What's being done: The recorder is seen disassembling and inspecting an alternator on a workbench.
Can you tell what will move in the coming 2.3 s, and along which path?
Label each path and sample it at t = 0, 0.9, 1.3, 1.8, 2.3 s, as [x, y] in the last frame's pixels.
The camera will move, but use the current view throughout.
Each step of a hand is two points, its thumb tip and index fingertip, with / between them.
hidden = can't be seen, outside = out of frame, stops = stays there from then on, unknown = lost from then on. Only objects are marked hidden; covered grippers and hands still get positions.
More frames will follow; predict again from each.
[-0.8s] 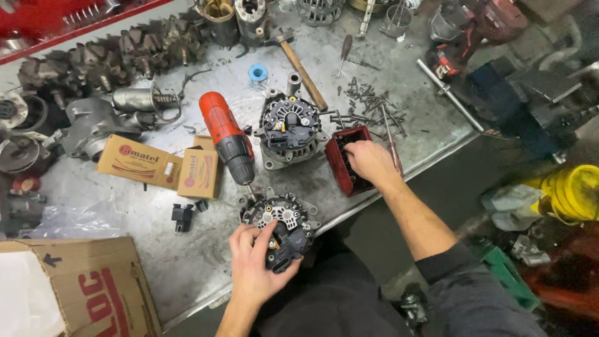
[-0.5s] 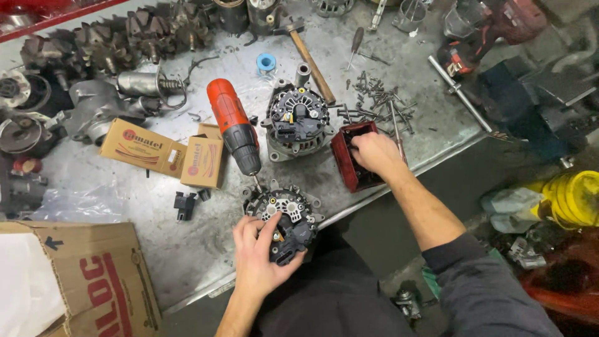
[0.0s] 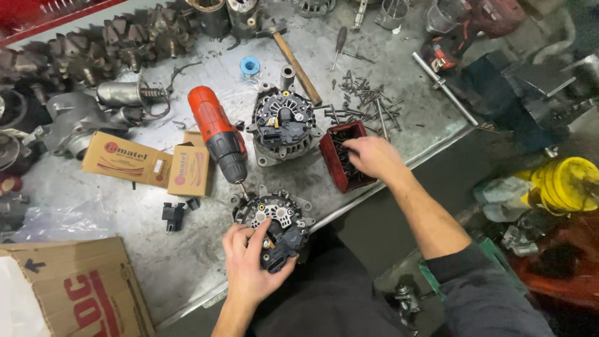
right hand: [351, 154]/[348, 144] [348, 153]/[350, 154] [347, 153]/[350, 153] [344, 156]/[347, 158] [339, 158]/[344, 153]

